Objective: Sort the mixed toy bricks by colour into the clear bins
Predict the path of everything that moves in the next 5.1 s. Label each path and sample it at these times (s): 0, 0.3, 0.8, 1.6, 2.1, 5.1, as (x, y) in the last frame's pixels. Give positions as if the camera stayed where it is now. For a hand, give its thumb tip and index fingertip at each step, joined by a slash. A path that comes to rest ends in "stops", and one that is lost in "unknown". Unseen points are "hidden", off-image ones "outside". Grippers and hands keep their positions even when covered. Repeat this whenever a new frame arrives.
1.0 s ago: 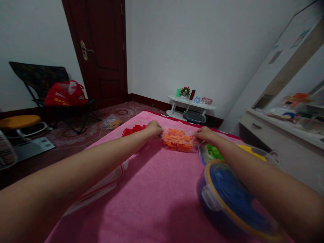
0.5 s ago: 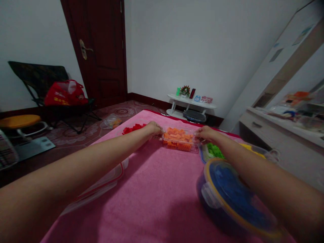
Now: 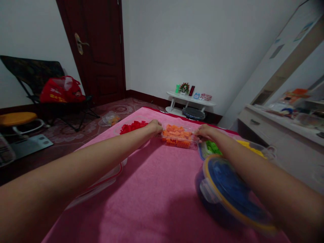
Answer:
clear box of orange bricks: (178, 136) (180, 137) (179, 136) (178, 136) (179, 136) (171, 139)
clear lid with pink rim: (99, 184) (99, 184) (99, 184) (99, 184) (99, 184) (116, 126)
right hand: (190, 134)/(193, 135) (190, 133)/(190, 125) (193, 144)/(190, 126) (193, 144)/(189, 125) (193, 144)/(189, 126) (154, 117)/(160, 109)

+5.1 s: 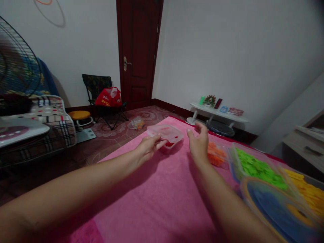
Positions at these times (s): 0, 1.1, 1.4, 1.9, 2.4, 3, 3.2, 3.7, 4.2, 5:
clear bin of red bricks: (167, 140) (167, 140) (167, 140) (167, 140) (167, 140) (167, 140) (167, 140) (167, 140) (167, 140) (153, 149)
clear lid with pink rim: (165, 133) (162, 140) (151, 147) (152, 146) (150, 147) (151, 146) stops
left hand: (162, 137)/(162, 135) (147, 139)/(148, 143) (134, 141)/(131, 147) (133, 142)/(130, 144) (132, 144)/(131, 143) (139, 135)/(136, 136) (145, 132)/(140, 137) (145, 131)/(139, 136) (144, 131)/(139, 136) (137, 144)/(144, 135)

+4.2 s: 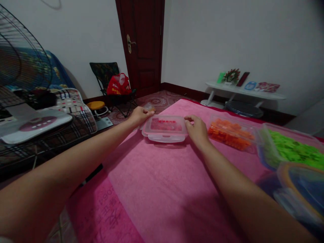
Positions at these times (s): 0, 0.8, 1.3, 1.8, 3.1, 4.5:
clear bin of red bricks: (166, 132) (164, 133) (164, 132) (164, 132) (172, 132) (173, 132)
clear lid with pink rim: (166, 126) (164, 128) (165, 127) (165, 128) (171, 127) (172, 127)
left hand: (155, 114)/(150, 120) (148, 127)/(154, 118) (150, 131)/(155, 121) (151, 140)/(160, 114) (165, 143)/(173, 119) (165, 141)/(176, 119)
right hand: (188, 121)/(185, 119) (181, 122)/(183, 118) (172, 133)/(179, 118) (172, 140)/(173, 120) (180, 134)/(182, 126) (176, 137)/(179, 124)

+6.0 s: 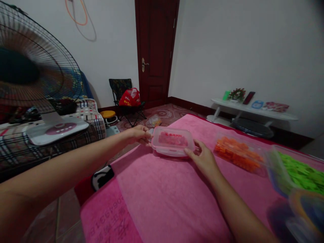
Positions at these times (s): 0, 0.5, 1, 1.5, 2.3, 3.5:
clear bin of red bricks: (173, 145) (172, 145) (172, 147) (185, 162) (186, 162) (190, 165)
clear lid with pink rim: (173, 140) (172, 140) (172, 142) (184, 156) (186, 157) (191, 160)
left hand: (157, 138)/(149, 136) (156, 139)/(149, 135) (157, 137)/(150, 134) (184, 133)/(182, 131) (169, 152)/(171, 148) (168, 153)/(170, 152)
right hand: (186, 149)/(192, 139) (177, 152)/(177, 125) (173, 150)/(172, 131) (197, 153)/(202, 160) unknown

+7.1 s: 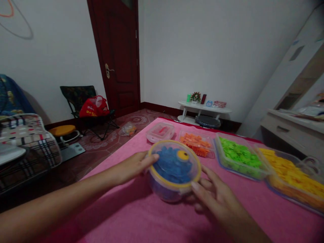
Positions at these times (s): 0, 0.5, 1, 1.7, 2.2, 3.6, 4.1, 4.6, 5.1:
round lidded tub of blue bricks: (174, 170) (131, 154) stops
clear bin of green bricks: (240, 157) (240, 157) (237, 155) (237, 177) (217, 175) hidden hidden hidden (211, 194)
blue-rimmed lid with black writing: hidden hidden hidden (231, 189) (229, 197) (259, 165) outside (227, 190) (218, 189)
left hand: (158, 155)/(160, 166) (123, 136)/(123, 146) (154, 161)/(162, 149) (196, 191)/(194, 171) (194, 165)/(192, 164) unknown
right hand: (194, 183)/(192, 166) (165, 175)/(163, 162) (240, 169)/(238, 163) (213, 182)/(208, 181) (243, 159)/(238, 156) (301, 193)/(295, 190) outside (230, 163)/(222, 160) (237, 167)/(235, 163)

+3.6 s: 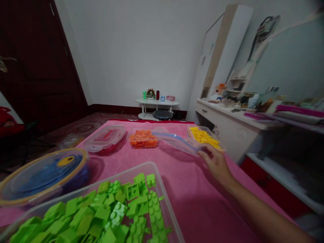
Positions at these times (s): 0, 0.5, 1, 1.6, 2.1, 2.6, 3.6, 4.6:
clear bin of green bricks: hidden hidden hidden (136, 185) (139, 183) (149, 178) stops
blue-rimmed lid with black writing: (177, 142) (207, 127) (162, 170) (154, 173) (153, 172) (153, 172) (152, 171) (148, 172)
right hand: (200, 151)/(198, 150) (214, 118)/(207, 114) (166, 147)/(163, 146) (171, 148)/(172, 145) (175, 160)/(179, 150) (176, 157)/(178, 149) (183, 160)/(188, 166) (174, 167)/(184, 179)

